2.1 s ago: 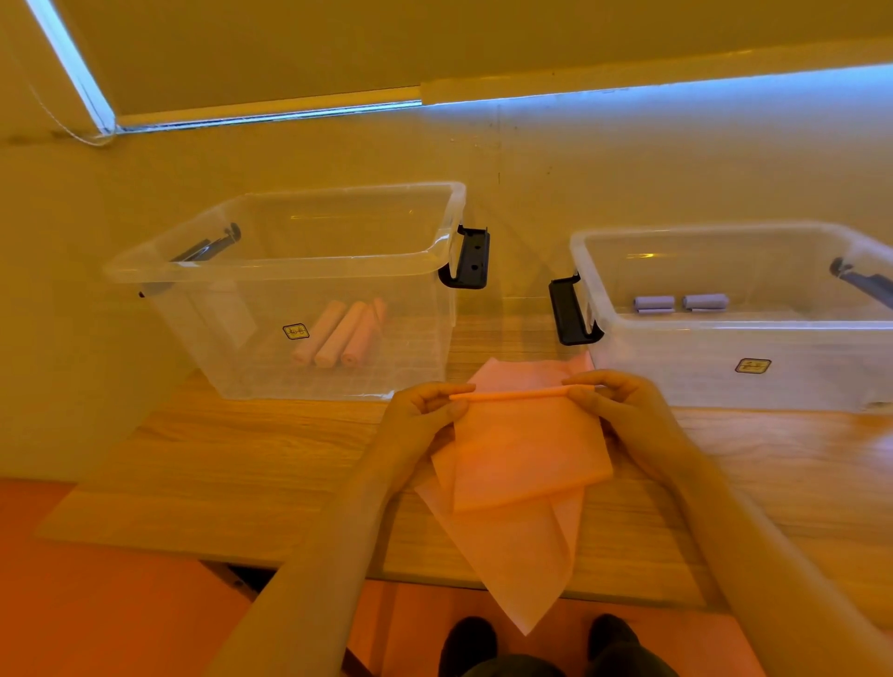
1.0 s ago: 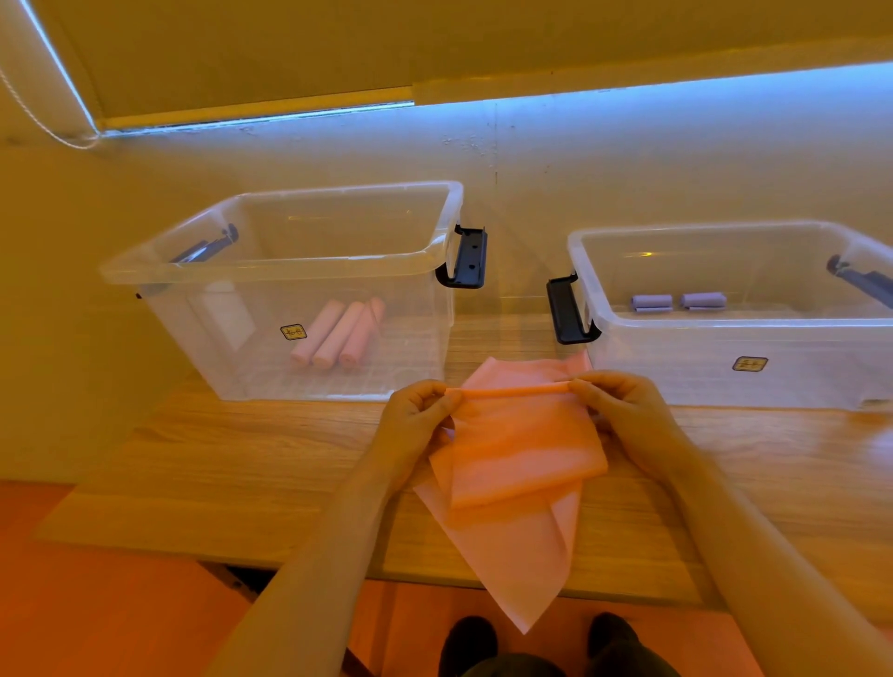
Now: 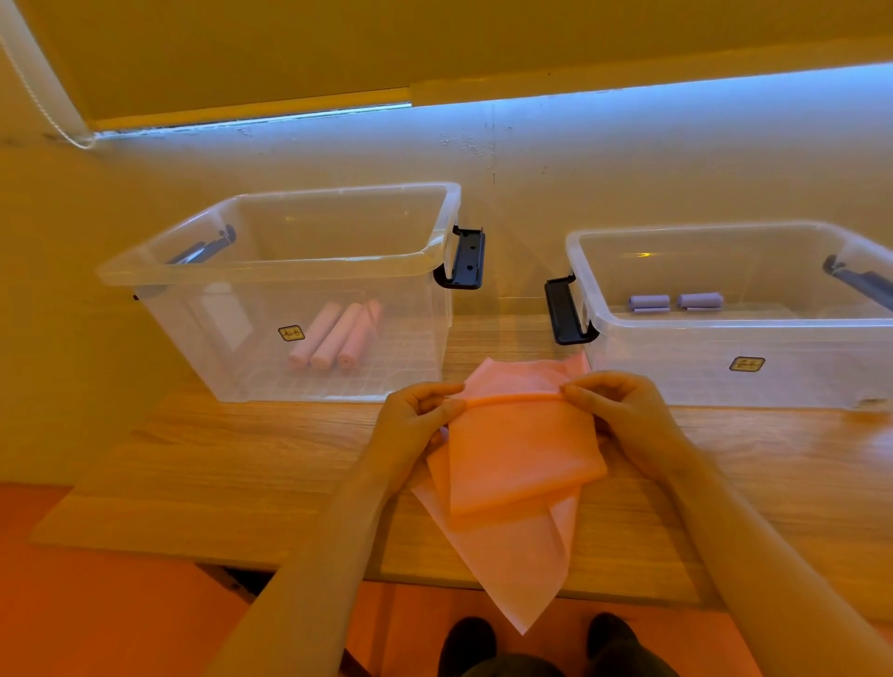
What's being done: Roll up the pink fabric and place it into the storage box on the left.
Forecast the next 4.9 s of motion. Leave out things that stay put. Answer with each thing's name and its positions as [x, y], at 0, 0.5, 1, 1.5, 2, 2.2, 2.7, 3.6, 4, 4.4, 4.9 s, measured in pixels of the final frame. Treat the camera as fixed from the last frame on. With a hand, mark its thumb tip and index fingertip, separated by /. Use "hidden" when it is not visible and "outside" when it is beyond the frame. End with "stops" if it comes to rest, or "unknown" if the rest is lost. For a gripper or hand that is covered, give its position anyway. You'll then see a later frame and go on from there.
pink fabric strip: [520, 445] [519, 441] [519, 439] [519, 438] [517, 435] [518, 438] [516, 433] [514, 428] stops

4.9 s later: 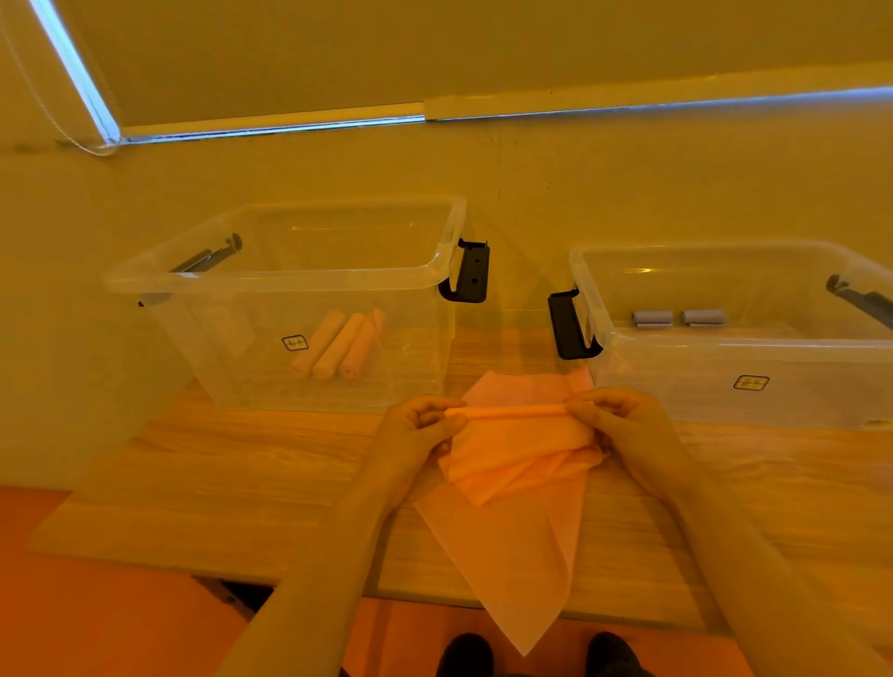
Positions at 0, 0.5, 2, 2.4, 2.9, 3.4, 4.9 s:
pink fabric strip: [516, 437] [517, 435] [517, 419] [520, 420] [520, 420] [518, 425] [520, 413]
left hand: [461, 420]/[464, 404] [459, 409]/[466, 410] [455, 410]/[441, 377] [471, 413]/[457, 371] [472, 419]/[453, 375] [453, 398]/[457, 393] [460, 385]/[465, 382]
right hand: [570, 400]/[563, 399] [572, 401]/[562, 393] [567, 393]/[562, 382] [567, 393]/[564, 376] [569, 393]/[563, 382] [567, 396]/[558, 388] [579, 388]/[571, 372]

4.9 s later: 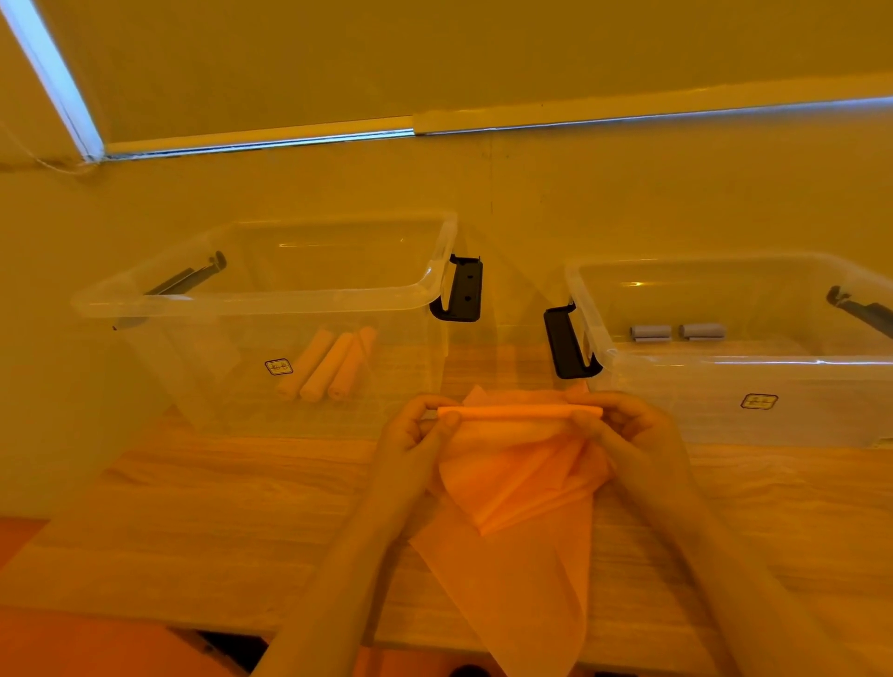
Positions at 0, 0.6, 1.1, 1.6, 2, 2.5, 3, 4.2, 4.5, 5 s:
right hand: [580, 410]/[571, 394] [573, 424]/[572, 391] [582, 412]/[575, 395] [593, 406]/[585, 393] [591, 410]/[584, 390] [583, 415]/[583, 393] [584, 412]/[582, 391] [587, 413]/[594, 398] [587, 410]/[580, 399] [581, 417]/[581, 393]

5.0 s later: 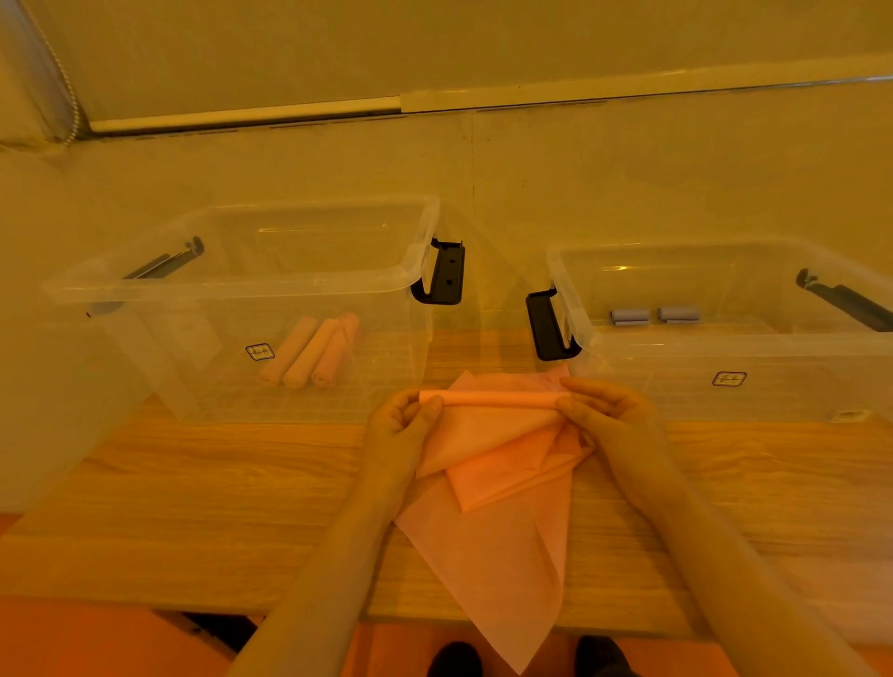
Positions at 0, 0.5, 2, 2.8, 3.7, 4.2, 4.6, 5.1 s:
pink fabric strip: [491, 423] [494, 435] [500, 438] [500, 439] [497, 437] [506, 438] stops
left hand: [437, 395]/[441, 387] [430, 394]/[438, 394] [439, 405]/[443, 387] [438, 399]/[443, 394] [431, 396]/[437, 393] [444, 395]/[454, 397] [458, 416]/[459, 396] [451, 411]/[457, 403]
right hand: [560, 396]/[560, 373] [557, 398]/[553, 372] [560, 394]/[553, 377] [550, 403]/[549, 383] [549, 400]/[545, 392] [564, 392]/[558, 392] [567, 388]/[560, 392] [556, 405]/[556, 373]

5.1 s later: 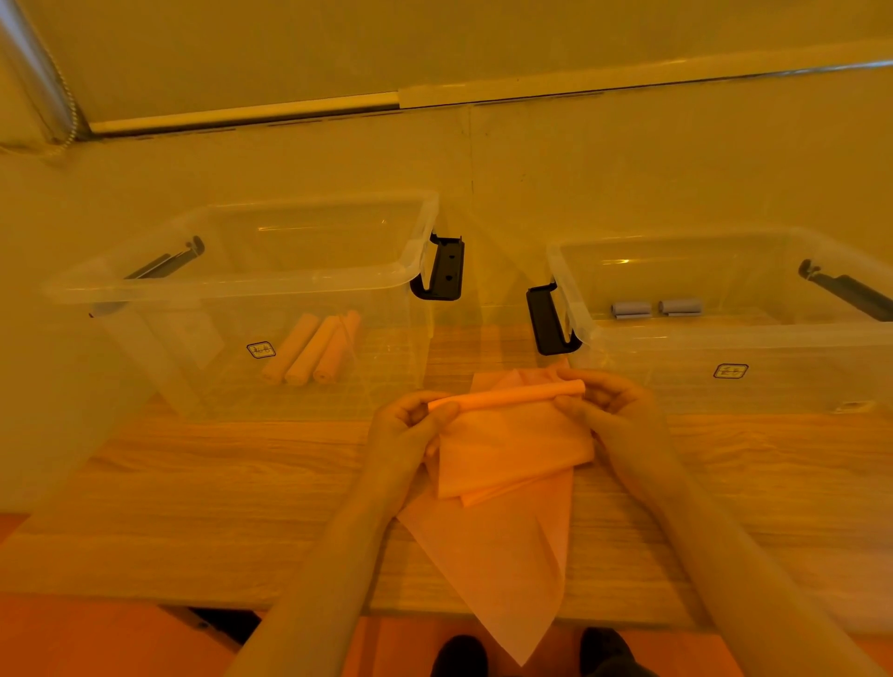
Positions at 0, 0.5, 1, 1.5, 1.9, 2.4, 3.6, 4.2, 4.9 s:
left hand: [452, 406]/[458, 398] [451, 401]/[457, 399] [442, 394]/[453, 408] [446, 396]/[450, 379] [444, 398]/[445, 384] [447, 402]/[450, 391] [445, 395]/[449, 394] [445, 401]/[449, 385] [438, 394]/[442, 382]
right hand: [556, 399]/[556, 367] [560, 389]/[556, 379] [567, 386]/[555, 379] [565, 382]/[559, 368] [564, 387]/[557, 374] [564, 390]/[553, 380] [560, 390]/[548, 381] [557, 397]/[546, 381] [550, 398]/[542, 379]

